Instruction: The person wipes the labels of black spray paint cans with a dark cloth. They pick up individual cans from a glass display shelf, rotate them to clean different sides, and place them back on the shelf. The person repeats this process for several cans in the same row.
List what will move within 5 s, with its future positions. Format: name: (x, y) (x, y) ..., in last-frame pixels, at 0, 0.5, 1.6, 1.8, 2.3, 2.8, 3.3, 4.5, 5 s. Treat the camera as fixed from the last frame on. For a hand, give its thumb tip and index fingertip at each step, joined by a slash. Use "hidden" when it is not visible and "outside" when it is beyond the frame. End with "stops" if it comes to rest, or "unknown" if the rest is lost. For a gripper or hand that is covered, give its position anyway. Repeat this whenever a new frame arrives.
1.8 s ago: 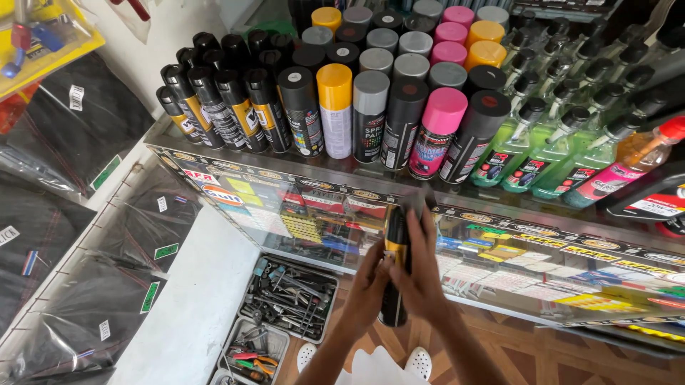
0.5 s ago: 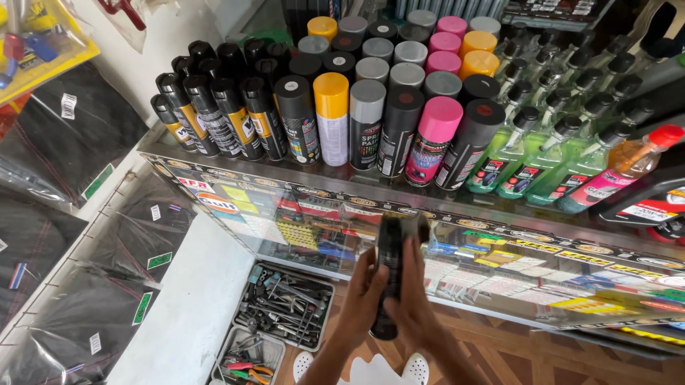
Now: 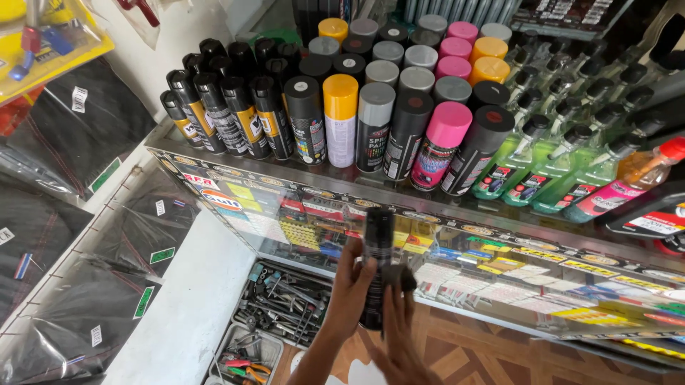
black spray can with yellow label: (376, 267) (371, 262) (392, 275) (368, 269) (389, 274) (348, 263) (341, 259) (401, 292) (394, 306)
dark cloth: (399, 280) (395, 253) (398, 208) (386, 248) (393, 214) (385, 301) (387, 317) (418, 245) (414, 250)
left hand: (374, 264)/(370, 244) (365, 257)/(362, 238) (377, 264)/(391, 254) (358, 254)/(364, 243) (376, 263)/(389, 251) (363, 254)/(351, 251) (351, 251)/(342, 250) (411, 300)/(404, 268) (396, 292)/(405, 274)
right hand: (371, 341)/(386, 286) (368, 329)/(383, 271) (393, 265)/(406, 216) (371, 323)/(380, 262) (384, 271)/(390, 218) (389, 313)/(384, 282) (417, 329)/(377, 288) (415, 311)/(422, 249) (406, 285)/(416, 240)

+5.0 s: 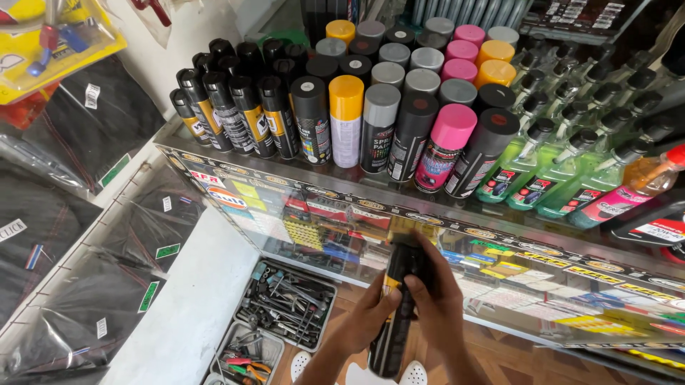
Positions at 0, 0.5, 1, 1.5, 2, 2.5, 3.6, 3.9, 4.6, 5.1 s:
black spray can with yellow label: (395, 307) (393, 316) (371, 290) (357, 267) (350, 270) (360, 273) (390, 332) (383, 314) (364, 244) (341, 239)
dark cloth: (415, 251) (427, 285) (381, 254) (396, 310) (385, 330) (408, 299) (412, 287) (414, 272) (389, 295) (402, 252)
left hand: (397, 293)/(406, 275) (388, 295)/(397, 276) (358, 269)/(370, 251) (374, 265)/(352, 245) (364, 264)/(338, 241) (374, 272)/(351, 244) (382, 304)/(411, 317) (374, 285)/(398, 291) (372, 248)/(354, 224) (363, 253)/(327, 221)
right hand: (407, 286)/(417, 241) (404, 298)/(406, 267) (372, 326)/(381, 281) (389, 316)/(387, 293) (390, 327)/(376, 308) (421, 307)/(407, 292) (412, 290)/(416, 281) (407, 284)/(409, 269) (387, 303)/(376, 288) (416, 254)/(410, 239)

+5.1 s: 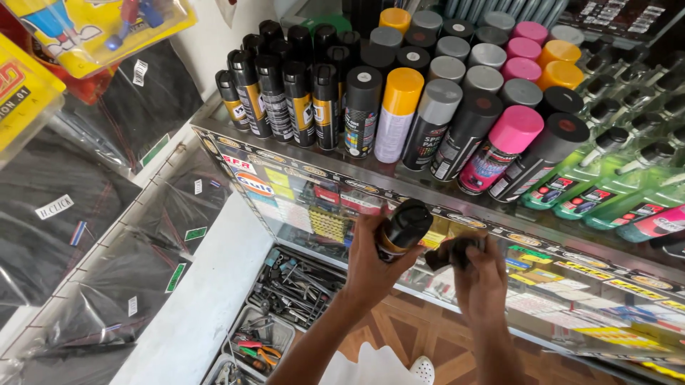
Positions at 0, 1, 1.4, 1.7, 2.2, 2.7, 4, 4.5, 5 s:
black spray can with yellow label: (398, 235) (267, 4) outside outside (298, 11) (305, 46) (291, 39) stops
black spray can with yellow label: hidden hidden hidden hidden hidden hidden (325, 32) (327, 35) outside
dark cloth: (454, 253) (362, 3) hidden hidden hidden hidden hidden hidden outside
left hand: (419, 251)/(385, 216) (322, 59)/outside outside (317, 23)/outside (306, 28)/outside (289, 81)/(279, 58) (286, 149)/(274, 126) (296, 259)/(285, 253) unknown
right hand: (469, 257)/(463, 240) (337, 49)/outside outside outside (336, 7)/outside (323, 53)/(305, 40) (335, 24)/(324, 1) (332, 40)/(324, 18) outside

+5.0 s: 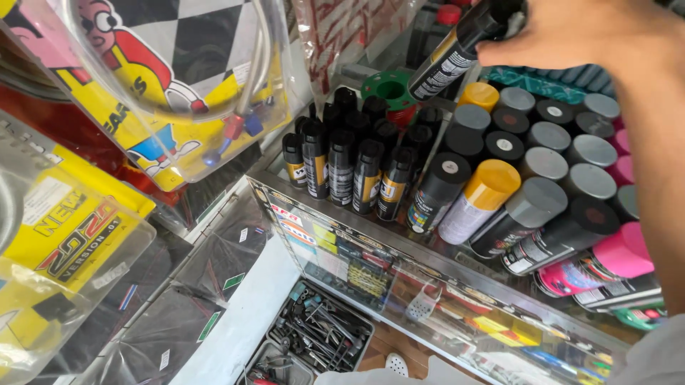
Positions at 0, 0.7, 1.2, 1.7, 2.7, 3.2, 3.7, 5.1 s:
black spray can with yellow label: (458, 51) (483, 295) outside outside outside outside outside outside
dark cloth: (514, 21) (602, 304) outside outside hidden hidden outside (550, 377)
right hand: (494, 54)/(521, 17) (551, 337)/(517, 258) outside/(553, 383) outside outside outside outside outside/(548, 382)

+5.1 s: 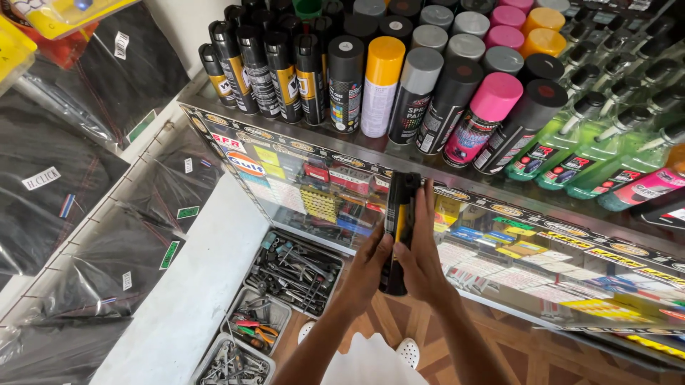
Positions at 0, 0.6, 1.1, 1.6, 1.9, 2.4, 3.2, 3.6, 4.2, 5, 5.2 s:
black spray can with yellow label: (398, 233) (403, 241) (401, 243) (394, 235) (383, 226) (396, 231) (385, 231) (382, 225) (383, 229) (372, 221) (377, 228)
dark cloth: (415, 187) (423, 197) (425, 210) hidden hidden hidden hidden hidden (400, 237) (388, 287) (402, 293)
left hand: (386, 237)/(388, 219) (390, 242)/(403, 234) (395, 248)/(401, 230) (386, 239)/(393, 227) (376, 234)/(385, 222) (380, 233)/(396, 226) (377, 232)/(383, 222) (381, 227)/(388, 222) (383, 232)/(387, 231) (391, 231)/(379, 212) (395, 230)/(382, 212)
right hand: (394, 245)/(415, 193) (398, 253)/(419, 200) (405, 260)/(424, 208) (396, 275)/(410, 221) (381, 287)/(393, 231) (383, 268)/(399, 217) (386, 284)/(398, 235) (379, 277)/(388, 225) (398, 261)/(401, 219) (400, 282)/(390, 276) (412, 270)/(399, 262)

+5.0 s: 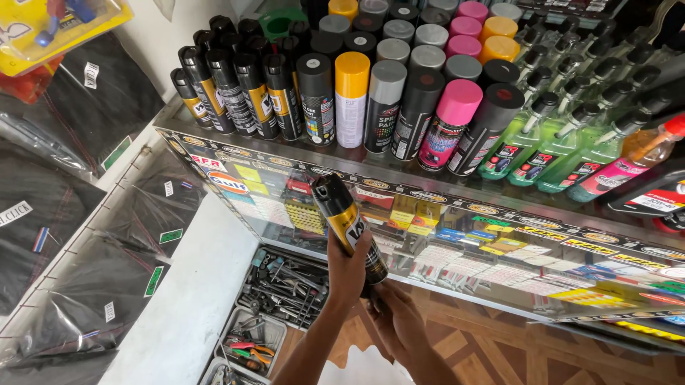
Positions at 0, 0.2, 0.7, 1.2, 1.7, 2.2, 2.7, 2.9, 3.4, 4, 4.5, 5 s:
black spray can with yellow label: (351, 230) (357, 236) (367, 229) (391, 259) (386, 263) (391, 266) (383, 258) (368, 256) (319, 248) (246, 226) (237, 202) (241, 197)
dark cloth: (372, 294) (387, 298) (410, 271) (412, 215) (393, 244) (406, 218) (404, 222) (389, 220) (345, 226) (268, 258) (269, 271) (299, 219)
left hand: (368, 238)/(357, 221) (372, 237)/(359, 220) (386, 244)/(373, 218) (407, 272)/(402, 254) (398, 280)/(380, 244) (403, 291)/(392, 257) (392, 289)/(380, 251) (381, 286)/(368, 252) (332, 277)/(321, 245) (257, 247)/(252, 212) (246, 219)/(231, 189) (252, 224)/(249, 195)
right hand: (384, 287)/(374, 282) (395, 275)/(382, 267) (425, 271)/(414, 264) (407, 238)/(407, 198) (376, 242)/(380, 220) (422, 221)/(395, 207) (413, 233)/(396, 216) (397, 226)/(378, 214) (335, 243)/(331, 230) (260, 283)/(266, 261) (281, 266)/(278, 254) (300, 200)/(292, 188)

